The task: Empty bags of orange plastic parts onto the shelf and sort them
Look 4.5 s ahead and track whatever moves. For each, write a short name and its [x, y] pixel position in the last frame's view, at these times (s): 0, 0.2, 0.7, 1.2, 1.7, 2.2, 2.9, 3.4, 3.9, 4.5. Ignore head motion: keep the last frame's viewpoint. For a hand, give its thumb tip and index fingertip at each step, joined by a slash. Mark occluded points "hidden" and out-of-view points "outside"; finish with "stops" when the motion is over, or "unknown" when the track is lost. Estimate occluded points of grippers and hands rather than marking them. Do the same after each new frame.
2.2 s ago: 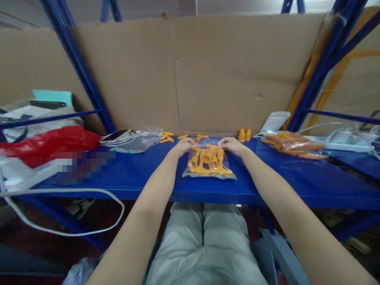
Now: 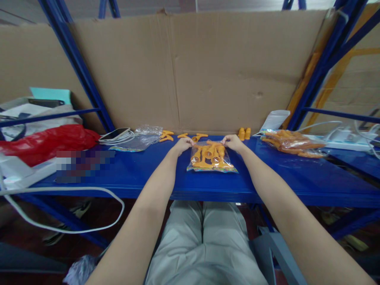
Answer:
left hand: [193, 147]/[193, 145] [193, 147]/[194, 147] [195, 147]/[196, 150] [202, 147]/[197, 146] [203, 150]/[212, 150] [208, 146]/[212, 146] [215, 148]/[216, 151] [213, 147]/[216, 148] [209, 143]/[211, 144] [209, 144]/[212, 146]
right hand: [224, 144]/[223, 144] [226, 145]/[225, 144] [228, 145]/[223, 147] [215, 143]/[217, 142] [219, 147]/[208, 149] [220, 147]/[210, 149] [224, 136]/[217, 138] [221, 141]/[217, 145] [218, 139]/[216, 139] [223, 141]/[219, 139]

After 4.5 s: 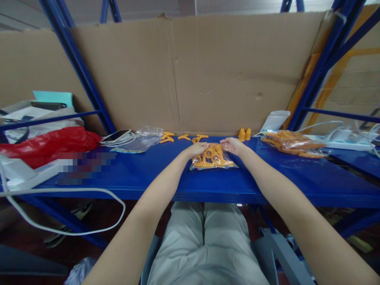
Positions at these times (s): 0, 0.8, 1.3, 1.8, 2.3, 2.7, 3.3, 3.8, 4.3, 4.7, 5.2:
left hand: [209, 145]/[213, 146] [208, 143]/[211, 144] [208, 145]/[212, 149] [207, 145]/[208, 147] [207, 145]/[202, 146] [206, 144]/[204, 146] [202, 140]/[205, 143] unknown
right hand: [223, 141]/[220, 140] [214, 145]/[206, 146] [213, 146]/[207, 146] [212, 145]/[206, 145] [215, 146]/[215, 148] [216, 146]/[217, 149] [218, 144]/[219, 144] [222, 143]/[219, 141] [217, 143]/[209, 142] stops

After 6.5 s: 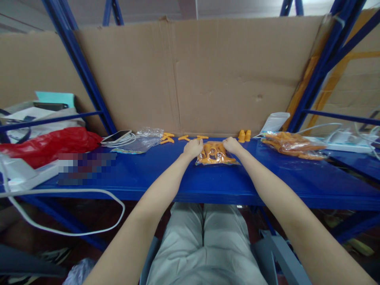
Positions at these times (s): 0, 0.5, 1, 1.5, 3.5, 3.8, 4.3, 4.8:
clear bag of orange parts: [216, 154] [216, 154] [216, 155] [216, 155] [206, 162] [204, 162] [201, 162] [200, 161]
left hand: [201, 139]/[200, 145] [201, 138]/[201, 144] [207, 142]/[212, 144] [205, 141]/[207, 144] unknown
right hand: [225, 141]/[224, 143] [224, 142]/[222, 142] [216, 143]/[211, 140] [216, 142]/[211, 140] [214, 148]/[219, 153] [214, 148]/[218, 152] [211, 145]/[203, 148] [209, 137]/[199, 145]

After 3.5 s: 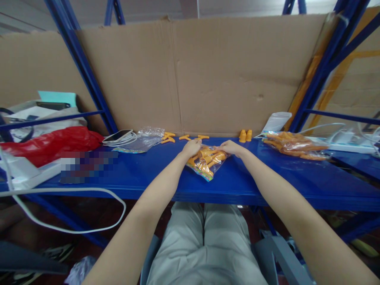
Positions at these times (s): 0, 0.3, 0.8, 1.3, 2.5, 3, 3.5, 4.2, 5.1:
clear bag of orange parts: [207, 162] [205, 161] [202, 162] [201, 160] [216, 133] [282, 124] [290, 134] stops
right hand: [215, 148]/[219, 152] [215, 148]/[219, 152] [211, 145]/[204, 148] [210, 137]/[200, 145] [226, 129]/[221, 130] [286, 125]/[290, 123] [293, 132]/[307, 132] [286, 134]/[305, 130] [253, 130]/[251, 121]

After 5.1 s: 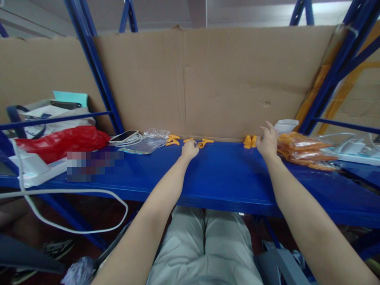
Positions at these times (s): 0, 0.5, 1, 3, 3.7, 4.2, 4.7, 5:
orange T-handled corkscrew: [189, 141] [189, 141] [189, 141] [199, 151] [200, 152] [202, 154] stops
left hand: [195, 146]/[198, 144] [199, 149]/[200, 144] [204, 151]/[207, 147] [205, 153]/[205, 149] [201, 154]/[198, 153] [204, 155]/[202, 154] stops
right hand: [259, 136]/[257, 127] [234, 152]/[236, 149] [233, 152]/[237, 149] [239, 148]/[242, 145] unknown

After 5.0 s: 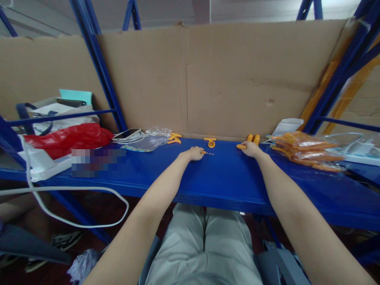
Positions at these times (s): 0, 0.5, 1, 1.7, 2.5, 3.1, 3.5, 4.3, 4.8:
orange plastic sleeve cap: [242, 146] [242, 148] [241, 149] [229, 146] [225, 147] [220, 146] stops
left hand: [203, 153]/[204, 153] [204, 153]/[204, 153] [197, 152]/[200, 152] [204, 152]/[206, 153] [205, 152]/[207, 152] [204, 149]/[206, 147] stops
right hand: [242, 148]/[240, 143] [240, 148]/[239, 147] [240, 151]/[240, 148] [232, 148]/[225, 145] [229, 150]/[222, 145] [220, 146]/[222, 144] [219, 144]/[222, 148] [222, 138]/[224, 151] [224, 146]/[223, 147]

